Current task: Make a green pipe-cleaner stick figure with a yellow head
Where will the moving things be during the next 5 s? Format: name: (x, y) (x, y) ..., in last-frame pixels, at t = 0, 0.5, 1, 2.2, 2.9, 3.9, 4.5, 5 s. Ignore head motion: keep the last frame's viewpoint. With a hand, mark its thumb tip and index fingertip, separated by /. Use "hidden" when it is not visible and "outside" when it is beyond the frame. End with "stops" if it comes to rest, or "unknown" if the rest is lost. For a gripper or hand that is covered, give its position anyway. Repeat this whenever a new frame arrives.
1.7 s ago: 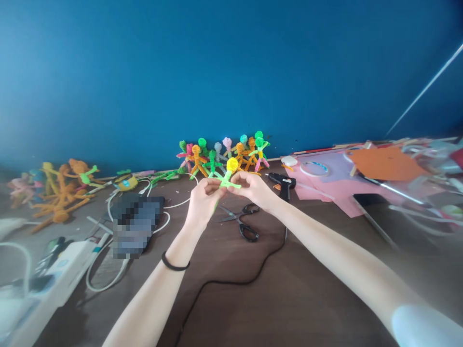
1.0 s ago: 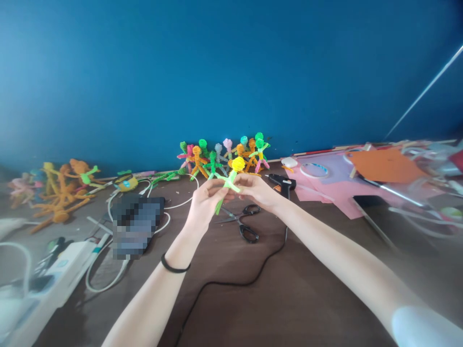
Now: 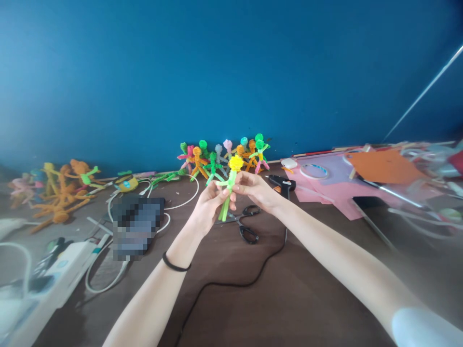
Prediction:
left hand: (234, 191)/(221, 192) (234, 193)/(223, 194) (235, 189)/(233, 196) (233, 193)/(231, 200) (231, 192)/(231, 198) (232, 190)/(230, 199) (230, 191)/(231, 199) (227, 188)/(226, 194)
right hand: (234, 189)/(237, 187) (234, 190)/(237, 194) (230, 188)/(237, 191) (232, 191)/(236, 190) (229, 190)/(233, 191) (228, 186)/(232, 189) (228, 188)/(227, 190) (226, 197)/(218, 192)

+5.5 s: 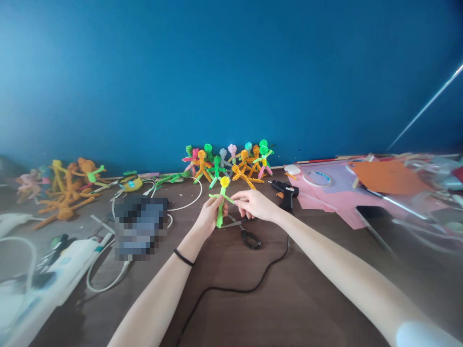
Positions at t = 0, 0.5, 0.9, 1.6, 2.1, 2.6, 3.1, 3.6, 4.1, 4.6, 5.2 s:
green pipe-cleaner figure with yellow head: (222, 198) (222, 198) (222, 198) (222, 197) (227, 198) (232, 199) (231, 199) (231, 199) (230, 197) (227, 194) (223, 194)
short orange pipe cleaner: (294, 177) hidden hidden (272, 171) (236, 195) (236, 197) (236, 196) (236, 197) (234, 200) stops
left hand: (227, 196)/(224, 200) (226, 198)/(224, 202) (226, 198)/(225, 202) (227, 197)/(225, 200) (234, 202)/(231, 200) (237, 201)/(237, 202) (237, 199)/(235, 201) (239, 200)/(236, 203) (237, 200)/(236, 202) (233, 196)/(234, 199) (228, 195)/(228, 197)
right hand: (235, 203)/(228, 204) (262, 181)/(258, 183) (287, 180)/(287, 180) (272, 174)/(267, 170) (239, 195)/(242, 196) (239, 196)/(240, 197) (238, 196)/(238, 196) (239, 197)/(239, 196) (236, 196)/(235, 201) (230, 198)/(233, 206) (234, 202)/(232, 209)

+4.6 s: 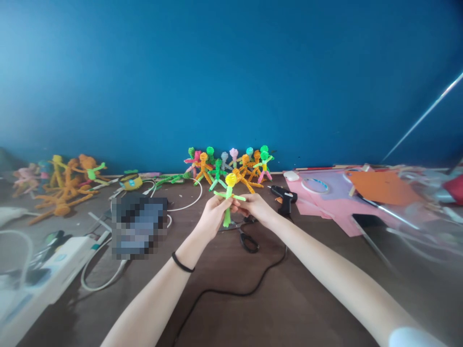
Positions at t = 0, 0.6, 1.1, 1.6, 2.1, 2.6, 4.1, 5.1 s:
left hand: (235, 198)/(235, 202) (230, 197)/(230, 199) (224, 200)/(226, 202) (224, 199)/(226, 202) (229, 200)/(231, 199) stops

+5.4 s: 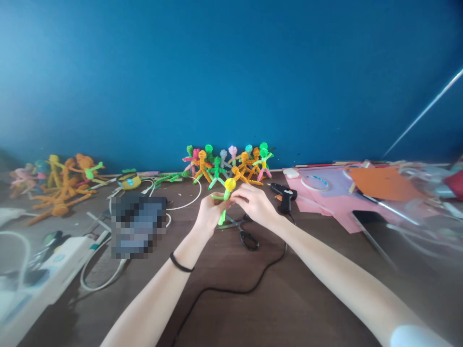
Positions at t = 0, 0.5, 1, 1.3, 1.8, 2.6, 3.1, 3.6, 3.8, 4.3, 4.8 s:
left hand: (237, 201)/(230, 199) (237, 201)/(231, 197) (234, 200)/(228, 195) (230, 198)/(224, 194) (228, 197)/(223, 194) (226, 194)/(221, 192) (223, 200)/(224, 195) (231, 199)/(227, 196) (233, 198)/(229, 194) (229, 196)/(224, 192) (226, 194)/(221, 192)
right hand: (232, 198)/(231, 203) (233, 194)/(236, 194) (231, 197)/(236, 203) (232, 200)/(234, 207) (231, 206)/(235, 214) (225, 201)/(225, 208) (235, 205)/(236, 213) (237, 192)/(244, 203) (236, 192)/(246, 203) (227, 197)/(232, 209) (224, 205)/(224, 212)

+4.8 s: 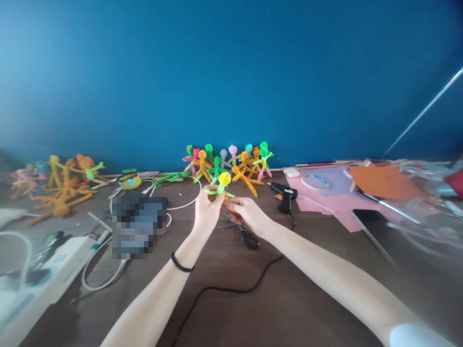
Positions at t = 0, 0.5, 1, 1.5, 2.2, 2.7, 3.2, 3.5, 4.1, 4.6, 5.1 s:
right hand: (224, 204)/(224, 212) (235, 195)/(240, 206) (235, 192)/(239, 193) (231, 196)/(229, 194) (233, 193)/(233, 200) (233, 201)/(230, 198) (232, 202)/(231, 200) (231, 202)/(231, 201) (234, 194)/(237, 195) (235, 194)/(233, 195) (233, 196)/(233, 199)

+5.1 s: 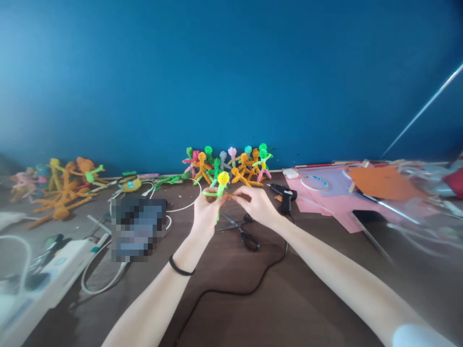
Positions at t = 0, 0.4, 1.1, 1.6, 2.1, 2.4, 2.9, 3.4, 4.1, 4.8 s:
green pipe-cleaner figure with yellow head: (220, 194) (221, 193) (219, 195) (220, 193) (223, 193) (224, 192) (225, 191) (232, 193) (231, 199) (228, 199)
short orange pipe cleaner: (229, 196) (230, 195) (228, 198) (229, 198) (231, 197) (232, 197) (233, 192) (240, 195) stops
left hand: (229, 194)/(221, 193) (229, 194)/(222, 192) (228, 194)/(222, 192) (227, 196)/(222, 194) (228, 195)/(223, 193) (231, 195)/(224, 192) (231, 196)/(227, 191) (234, 200)/(227, 195) (233, 202)/(235, 197) (231, 193)/(228, 192)

